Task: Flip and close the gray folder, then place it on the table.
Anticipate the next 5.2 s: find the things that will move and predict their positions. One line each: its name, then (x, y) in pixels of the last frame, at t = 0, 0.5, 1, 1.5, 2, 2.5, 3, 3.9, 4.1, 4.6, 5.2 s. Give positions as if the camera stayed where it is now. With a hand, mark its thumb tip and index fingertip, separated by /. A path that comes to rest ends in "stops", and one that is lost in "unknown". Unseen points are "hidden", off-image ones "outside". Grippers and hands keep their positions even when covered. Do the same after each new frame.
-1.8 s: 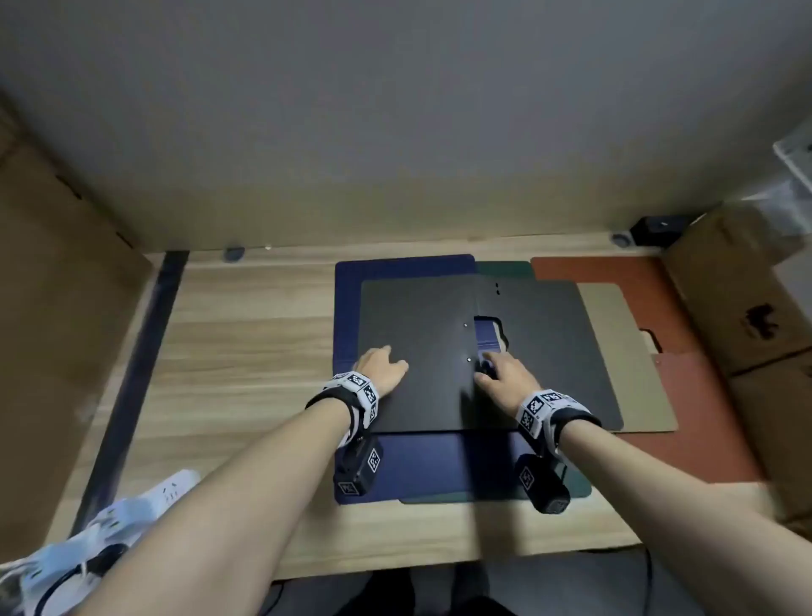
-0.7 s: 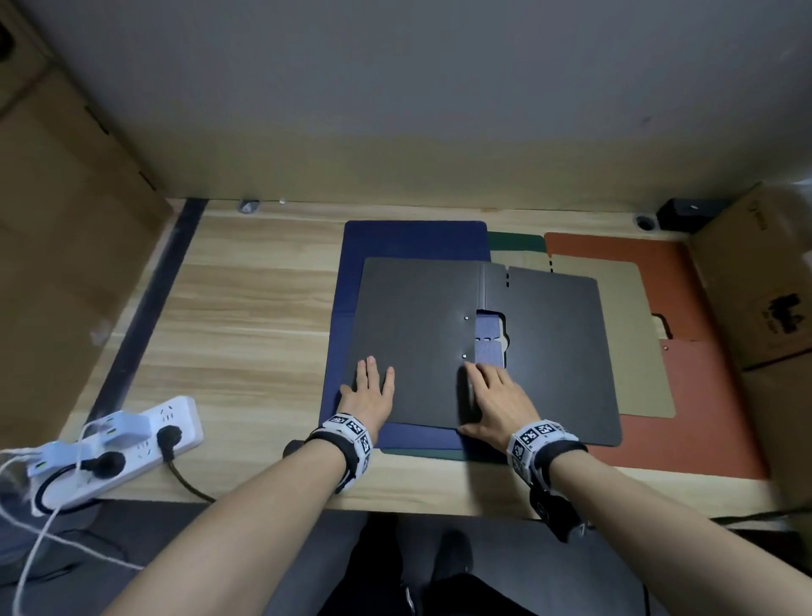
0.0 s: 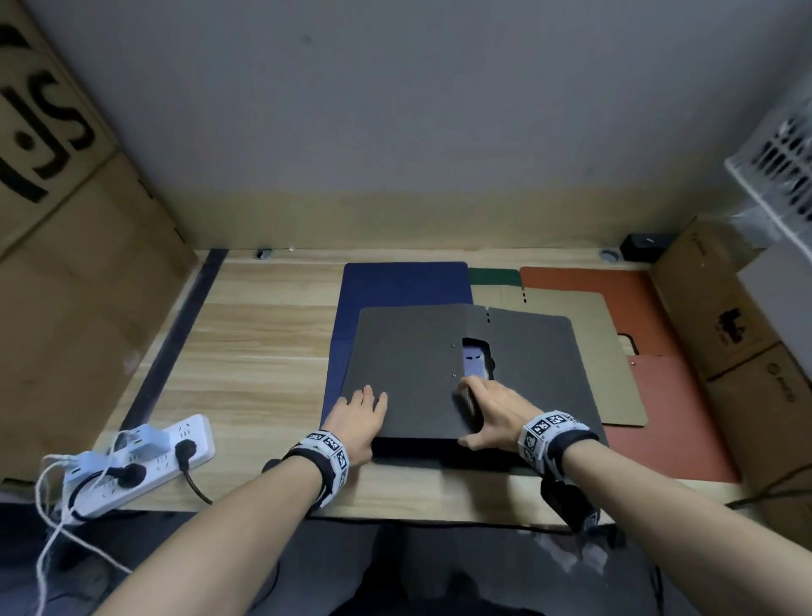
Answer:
gray folder: (467, 375) (437, 290) (470, 276) (445, 289) (403, 314) (431, 344) (455, 357) (448, 356) (447, 357) (442, 355) (448, 346)
left hand: (360, 438)/(378, 391) (376, 284)/(382, 290) (331, 181)/(342, 208) (369, 276)/(357, 295) (386, 224)/(373, 234) (459, 266)/(462, 258) (388, 364)/(396, 345) (380, 367)/(393, 350) (347, 374)/(350, 351) (341, 379)/(330, 370) (379, 320)/(357, 322)
right hand: (462, 443)/(463, 389) (487, 283)/(489, 285) (515, 196)/(535, 204) (510, 233)/(514, 247) (557, 289)/(567, 277) (492, 294)/(504, 276) (498, 305)/(505, 288) (471, 383)/(475, 337) (464, 398)/(471, 345) stops

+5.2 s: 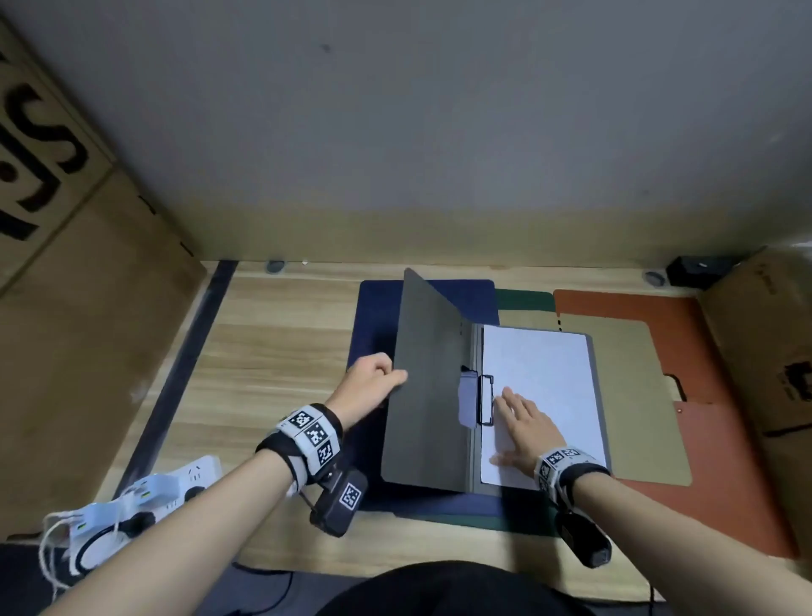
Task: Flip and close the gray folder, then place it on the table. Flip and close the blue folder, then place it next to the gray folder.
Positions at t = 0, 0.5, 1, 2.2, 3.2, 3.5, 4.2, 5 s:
gray folder: (480, 399) (554, 406) (544, 416) (297, 360) (279, 369) stops
blue folder: (378, 330) (378, 330) (378, 330) (378, 330) (408, 382) (416, 394) (397, 303) (459, 360)
left hand: (405, 375)/(381, 381) (542, 373)/(543, 397) (493, 434)/(483, 429) (254, 377)/(254, 365) (343, 354)/(337, 359) (363, 359)/(357, 368) (371, 244)/(366, 243) (382, 397)/(417, 372)
right hand: (490, 454)/(498, 392) (596, 401)/(583, 394) (612, 439)/(601, 420) (339, 375)/(357, 365) (465, 387)/(469, 366) (479, 418)/(494, 393) (479, 285)/(492, 219) (506, 401)/(513, 394)

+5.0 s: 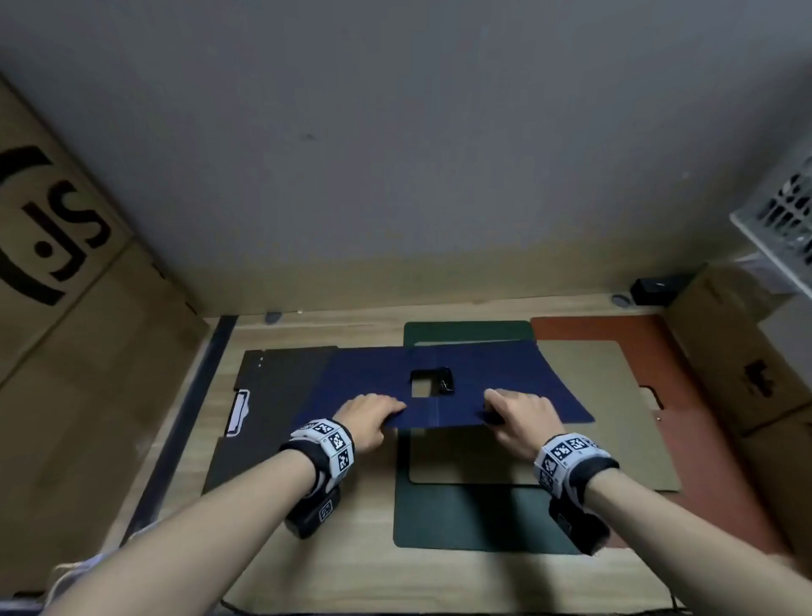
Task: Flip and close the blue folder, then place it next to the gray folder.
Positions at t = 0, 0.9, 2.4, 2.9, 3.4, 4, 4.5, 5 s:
blue folder: (441, 384) (424, 431) (497, 410) (493, 426) (424, 406) (277, 399) (267, 404) (271, 406)
left hand: (374, 425)/(405, 401) (319, 459)/(322, 431) (483, 381)/(478, 399) (455, 471)/(434, 451) (393, 445)/(373, 435) (251, 437)/(235, 426) (235, 448)/(226, 431) (238, 448)/(233, 429)
right hand: (487, 418)/(493, 411) (462, 496)/(462, 443) (555, 399)/(535, 413) (542, 456)/(546, 452) (465, 440)/(491, 429) (324, 424)/(349, 414) (320, 431)/(342, 414) (327, 434)/(348, 415)

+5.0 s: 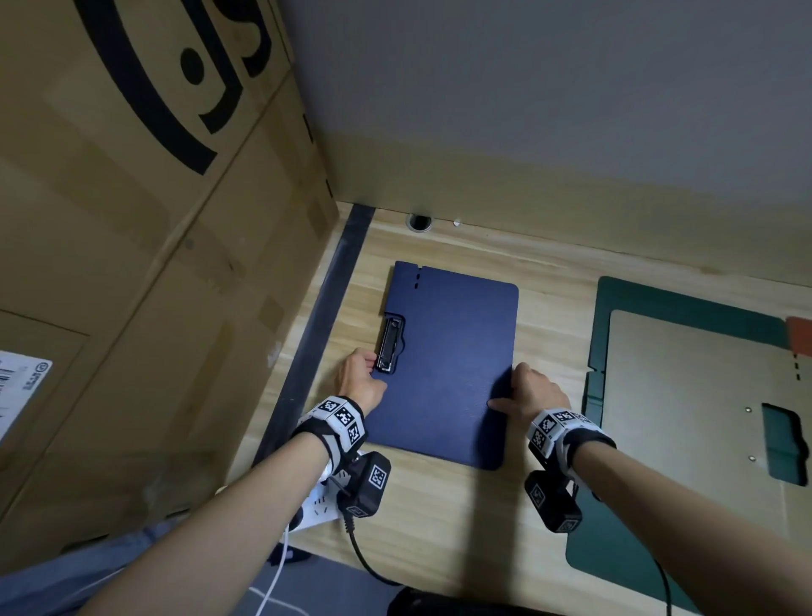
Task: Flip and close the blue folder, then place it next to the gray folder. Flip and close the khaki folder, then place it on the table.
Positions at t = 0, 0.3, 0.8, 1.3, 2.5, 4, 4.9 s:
blue folder: (444, 362) (486, 370) (487, 371) (447, 324) stops
khaki folder: (723, 425) (723, 425) (723, 425) (696, 422) (709, 386) (553, 350) (559, 427)
left hand: (381, 387)/(373, 360) (421, 394)/(417, 366) (433, 394)/(415, 330) (594, 437)/(579, 395) (737, 417)/(714, 404) (810, 350)/(790, 340) (552, 393)/(569, 362)
right hand: (492, 403)/(519, 385) (537, 417)/(564, 402) (559, 413)/(581, 402) (734, 502)/(756, 460) outside outside (736, 396)/(747, 377)

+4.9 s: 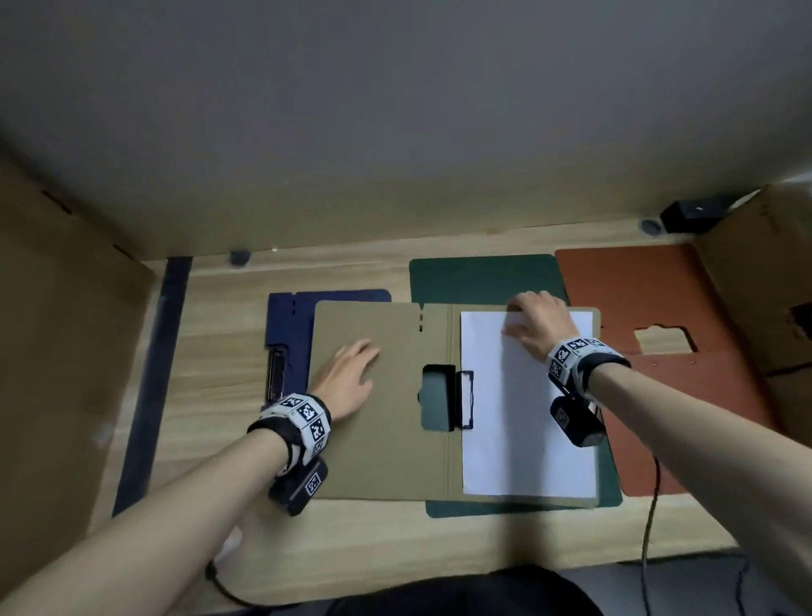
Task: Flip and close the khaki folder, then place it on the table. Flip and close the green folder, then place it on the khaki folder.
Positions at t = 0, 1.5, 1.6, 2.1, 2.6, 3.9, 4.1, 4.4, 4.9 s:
khaki folder: (450, 400) (434, 412) (435, 413) (484, 423) (553, 416) (334, 375) (320, 379) stops
green folder: (488, 282) (488, 282) (488, 282) (488, 282) (488, 282) (488, 282) (488, 282) (488, 282) (503, 375)
left hand: (367, 377)/(379, 345) (324, 412)/(310, 399) (318, 413)/(314, 409) (412, 385)/(399, 381) (506, 379)/(503, 388) (270, 384)/(278, 379) (267, 388)/(267, 378) (274, 390)/(271, 382) (276, 391)/(268, 383)
right hand: (508, 328)/(512, 310) (477, 466)/(480, 397) (478, 466)/(479, 396) (501, 421)/(503, 383) (601, 400)/(588, 393) (385, 385)/(403, 369) (379, 385)/(395, 371) (385, 385)/(398, 368) (446, 370)/(467, 354)

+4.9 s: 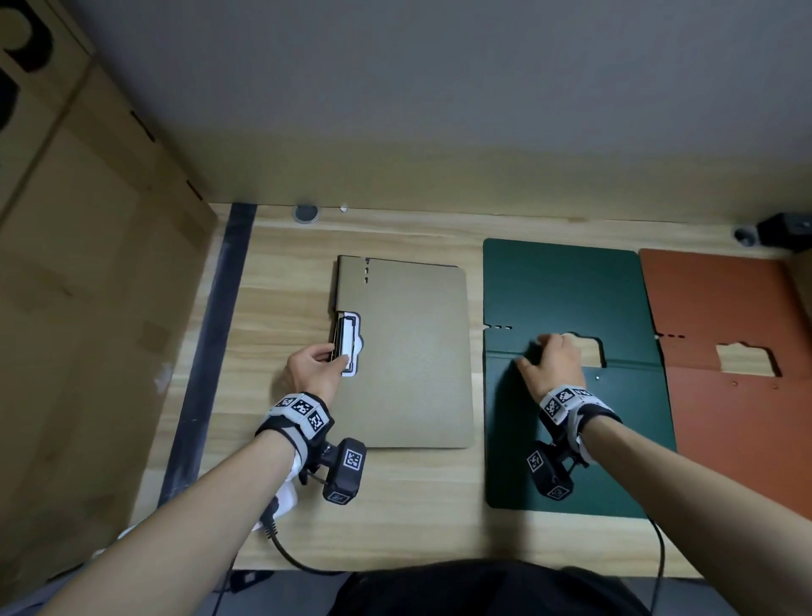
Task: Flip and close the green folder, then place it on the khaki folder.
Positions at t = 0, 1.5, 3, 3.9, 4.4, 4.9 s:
khaki folder: (401, 351) (570, 400) stops
green folder: (574, 372) (552, 304) (613, 363) (544, 367) (596, 368) (574, 369)
left hand: (347, 357)/(337, 348) (460, 354)/(543, 315) (516, 335)/(510, 329) (503, 366)/(507, 303) (647, 361)/(610, 327) (527, 442)/(507, 402)
right hand: (519, 360)/(542, 345) (597, 366)/(605, 333) (686, 274)/(682, 266) (578, 440)/(582, 374) (667, 379)/(647, 369) (642, 419)/(644, 409)

